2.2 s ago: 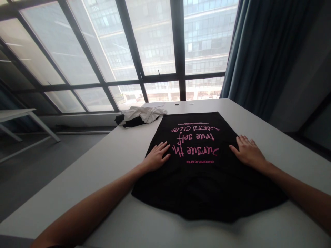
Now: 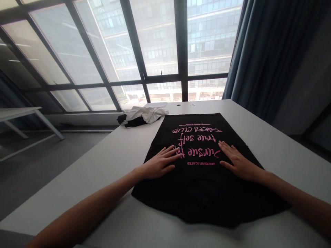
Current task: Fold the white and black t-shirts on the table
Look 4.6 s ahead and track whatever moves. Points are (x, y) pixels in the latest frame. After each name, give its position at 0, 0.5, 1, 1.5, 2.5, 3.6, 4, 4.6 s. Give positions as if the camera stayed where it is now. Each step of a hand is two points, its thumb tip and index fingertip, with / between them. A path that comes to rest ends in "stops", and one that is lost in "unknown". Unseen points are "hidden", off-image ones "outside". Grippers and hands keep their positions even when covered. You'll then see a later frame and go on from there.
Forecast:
left hand: (175, 167)/(182, 154) (179, 182)/(189, 167) (167, 155)/(169, 145) (175, 165)/(179, 151) (171, 157)/(170, 146) (173, 158)/(172, 146) (172, 158)/(172, 146) (174, 162)/(177, 149)
right hand: (220, 162)/(217, 144) (218, 166)/(211, 152) (228, 152)/(229, 143) (221, 162)/(216, 147) (227, 151)/(231, 142) (224, 153)/(226, 145) (230, 150)/(235, 142) (222, 156)/(219, 145)

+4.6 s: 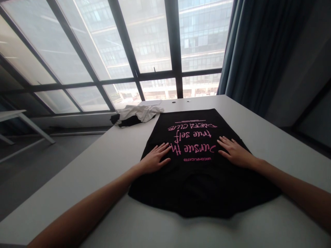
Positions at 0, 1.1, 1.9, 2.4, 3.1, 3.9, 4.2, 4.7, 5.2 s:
black t-shirt with pink lettering: (197, 154) (197, 158) (195, 145) (195, 144) (193, 135) (192, 130) stops
left hand: (171, 160)/(173, 147) (157, 221)/(175, 191) (166, 156)/(162, 159) (144, 166)/(143, 165) (155, 138)/(153, 139) (158, 129)/(155, 130) (159, 129)/(156, 132) (157, 126)/(156, 129) (157, 125)/(156, 127)
right hand: (219, 152)/(215, 141) (247, 216)/(222, 180) (225, 157)/(221, 155) (251, 160)/(250, 162) (229, 133)/(229, 133) (223, 125)/(225, 124) (222, 126)/(224, 126) (222, 121)/(223, 121) (222, 120)/(223, 120)

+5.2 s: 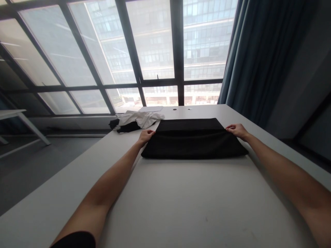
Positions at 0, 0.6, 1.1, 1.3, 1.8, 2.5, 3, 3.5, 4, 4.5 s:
left hand: (156, 133)/(155, 134) (182, 138)/(183, 132) (194, 147)/(194, 140) (194, 147)/(194, 140) (183, 142)/(182, 136) (173, 140)/(172, 135) (188, 155)/(189, 145) (191, 159)/(194, 150) (188, 150)/(190, 145) (167, 141)/(166, 137)
right hand: (224, 130)/(225, 130) (206, 132)/(206, 130) (209, 142)/(212, 137) (221, 141)/(224, 137) (212, 137)/(215, 134) (209, 137)/(208, 130) (193, 155)/(191, 146) (202, 143)/(203, 136) (220, 136)/(222, 131) (219, 139)/(220, 135)

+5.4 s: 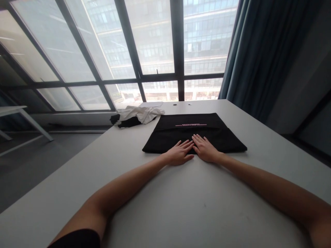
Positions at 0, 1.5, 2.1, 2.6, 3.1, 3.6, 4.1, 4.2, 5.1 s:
black t-shirt with pink lettering: (192, 134) (191, 134) (192, 134) (191, 134) (194, 145) stops
left hand: (194, 156)/(196, 142) (165, 135)/(164, 131) (157, 152)/(163, 143) (143, 151)/(148, 149) (138, 170)/(142, 167) (190, 146)/(191, 138) stops
right hand: (193, 146)/(191, 137) (216, 133)/(219, 130) (223, 146)/(219, 138) (241, 151)/(235, 151) (249, 165)/(251, 166) (193, 145)/(191, 137) (220, 143)/(221, 136) (224, 143)/(225, 136) (225, 145)/(226, 138)

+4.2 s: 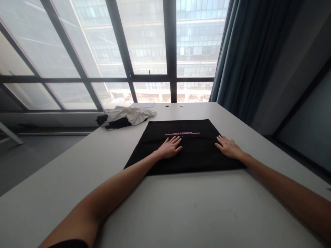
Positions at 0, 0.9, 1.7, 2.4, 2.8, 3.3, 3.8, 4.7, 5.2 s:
left hand: (183, 147)/(183, 139) (182, 147)/(182, 138) (157, 148)/(157, 139) (178, 183)/(187, 165) (178, 185)/(188, 168) (178, 185)/(187, 168) (146, 177)/(154, 159) (125, 173)/(135, 167) (113, 173)/(122, 168)
right hand: (215, 144)/(215, 137) (215, 146)/(216, 139) (215, 146)/(216, 140) (196, 179)/(185, 162) (197, 176)/(187, 161) (215, 145)/(216, 140) (219, 154)/(212, 147) (244, 167)/(233, 163) (257, 164)/(249, 159)

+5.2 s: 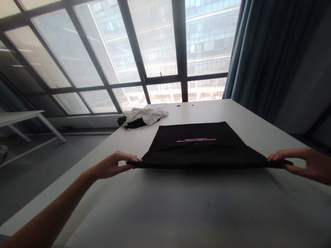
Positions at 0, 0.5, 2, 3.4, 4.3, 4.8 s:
black t-shirt with pink lettering: (198, 147) (200, 140) (197, 141) stops
left hand: (132, 167)/(140, 163) (149, 126)/(147, 129) (196, 143)/(197, 136) (166, 135)/(165, 130) (190, 133)/(188, 128) (197, 135)/(196, 130)
right hand: (281, 166)/(270, 160) (252, 119)/(247, 120) (195, 141)/(194, 134) (219, 132)/(221, 128) (210, 131)/(211, 127) (210, 132)/(211, 127)

